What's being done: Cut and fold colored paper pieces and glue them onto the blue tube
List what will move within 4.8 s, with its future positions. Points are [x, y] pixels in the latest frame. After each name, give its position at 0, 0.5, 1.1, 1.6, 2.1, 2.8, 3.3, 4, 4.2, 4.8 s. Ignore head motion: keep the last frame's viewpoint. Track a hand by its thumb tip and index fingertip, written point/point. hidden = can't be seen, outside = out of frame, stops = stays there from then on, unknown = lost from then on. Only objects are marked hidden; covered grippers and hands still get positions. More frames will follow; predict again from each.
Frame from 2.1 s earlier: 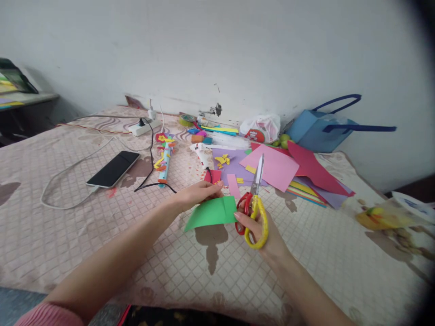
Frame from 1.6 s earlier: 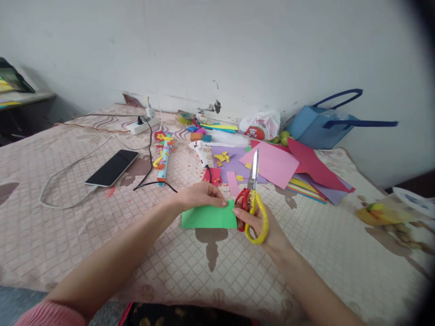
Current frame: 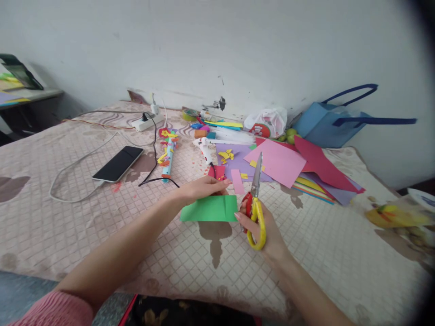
red and yellow scissors: [254, 202] [256, 202] [266, 226] [248, 262] [246, 261] [254, 254] stops
left hand: [233, 187]/[227, 202] [232, 201]/[227, 206] [230, 204]/[227, 206] [227, 194]/[229, 195] [227, 193]/[229, 194] [227, 192]/[228, 195] [227, 193]/[228, 195] [226, 202]/[227, 204] stops
right hand: [235, 213]/[243, 209] [239, 214]/[245, 213] [269, 230]/[251, 238] [267, 264]/[238, 298] [262, 262]/[237, 294] [269, 255]/[246, 287] [267, 255]/[244, 293] [267, 255]/[245, 285] [267, 255]/[244, 287] [267, 255]/[245, 289]

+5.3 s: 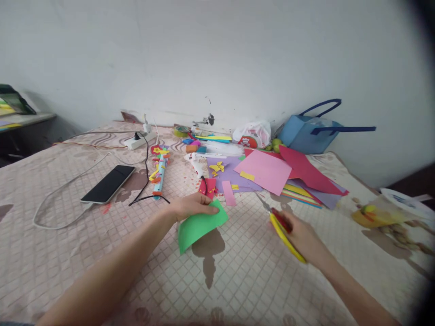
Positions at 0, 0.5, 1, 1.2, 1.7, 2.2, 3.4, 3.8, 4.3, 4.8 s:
red and yellow scissors: [280, 224] [273, 196] stops
large green paper strip: [202, 225] [203, 233] [201, 229] [202, 233] [204, 233] [201, 230] [199, 234] [198, 236] [199, 237] [201, 233]
left hand: [219, 211]/[218, 217] [224, 220]/[215, 226] [222, 210]/[213, 218] [223, 217]/[212, 223] [220, 223]/[218, 225] [219, 216]/[216, 220] [224, 217]/[217, 222] [225, 223]/[221, 225] [224, 215]/[218, 222] [223, 220]/[218, 222]
right hand: [267, 223]/[274, 225] [246, 207]/[245, 212] [224, 222]/[232, 230] [224, 221]/[228, 227] [225, 221]/[230, 226] [223, 232]/[231, 236] [224, 229]/[230, 235] [223, 232]/[230, 237] [224, 233]/[232, 237] [225, 229]/[233, 234]

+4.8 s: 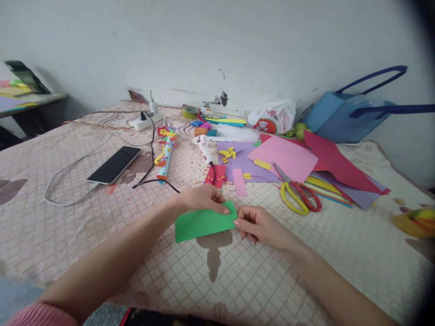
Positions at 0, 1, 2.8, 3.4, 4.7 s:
red and yellow scissors: [294, 189] [294, 189] [303, 173] [254, 196] [235, 228]
large green paper strip: [206, 223] [209, 213] [207, 200] [207, 209] [200, 183]
left hand: [232, 211]/[225, 213] [229, 208]/[220, 210] [223, 196]/[221, 199] [228, 207]/[221, 209] [215, 175]/[212, 177]
right hand: [234, 221]/[242, 227] [234, 214]/[240, 221] [292, 176]/[295, 182] [232, 207]/[242, 205] [248, 219]/[222, 257]

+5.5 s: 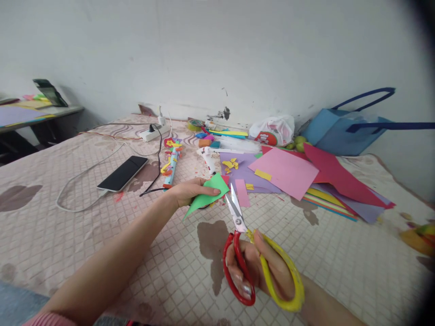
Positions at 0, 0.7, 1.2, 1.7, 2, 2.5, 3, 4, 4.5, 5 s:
large green paper strip: [207, 196] [205, 196] [206, 197] [205, 196] [205, 197] [205, 200] [205, 200] [207, 202] [207, 203] [209, 208]
left hand: [221, 194]/[219, 197] [217, 196]/[217, 199] [217, 197]/[218, 198] [217, 197]/[217, 198] [217, 198]/[218, 198] [218, 202]/[220, 201] [217, 202]/[219, 201] [219, 205]/[220, 204] [219, 204]/[220, 204] [222, 210]/[223, 209]
right hand: [256, 228]/[232, 263] [254, 231]/[243, 265] [255, 231]/[244, 265] [254, 234]/[245, 268] [255, 234]/[243, 269] [255, 236]/[243, 269] [253, 237]/[245, 268] [253, 236]/[242, 265] [251, 238]/[242, 266] [252, 234]/[239, 263]

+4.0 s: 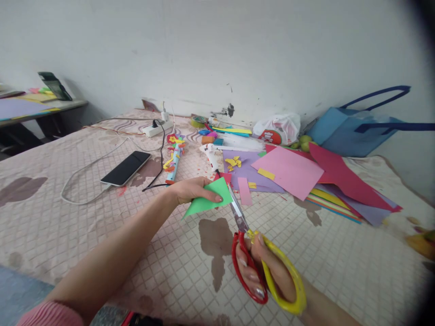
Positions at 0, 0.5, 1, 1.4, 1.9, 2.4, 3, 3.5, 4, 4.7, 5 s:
large green paper strip: [209, 199] [209, 200] [212, 205] [211, 203] [214, 206] stops
left hand: [221, 202]/[222, 202] [221, 202]/[222, 201] [224, 207]/[225, 206] [222, 206]/[223, 206] [224, 212]/[225, 211] stops

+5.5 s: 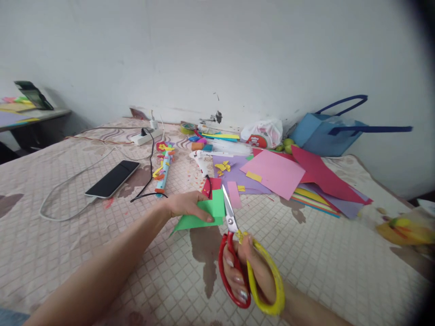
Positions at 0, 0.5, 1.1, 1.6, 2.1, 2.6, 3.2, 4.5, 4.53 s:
red and yellow scissors: [235, 235] [256, 210] [266, 205] [281, 199] [287, 196] [286, 199] stops
large green paper strip: [199, 217] [203, 215] [222, 192] stops
small green paper piece: [218, 203] [240, 183] [247, 181] [240, 190] [231, 198] [231, 201] [230, 204] [235, 209] [235, 209]
left hand: [213, 222]/[213, 220] [219, 208]/[218, 210] [241, 176]/[238, 172] [244, 187]/[237, 188] [236, 195]/[230, 196] [229, 209]/[224, 210] [228, 203]/[221, 202] [230, 214]/[229, 213] [231, 213]/[229, 213]
right hand: [248, 234]/[230, 264] [264, 205]/[252, 227] [273, 202]/[261, 225] [271, 200]/[276, 205] [273, 196]/[272, 193] [240, 193]/[240, 199] [236, 205]/[235, 203] [233, 205]/[234, 208] [233, 206]/[234, 209]

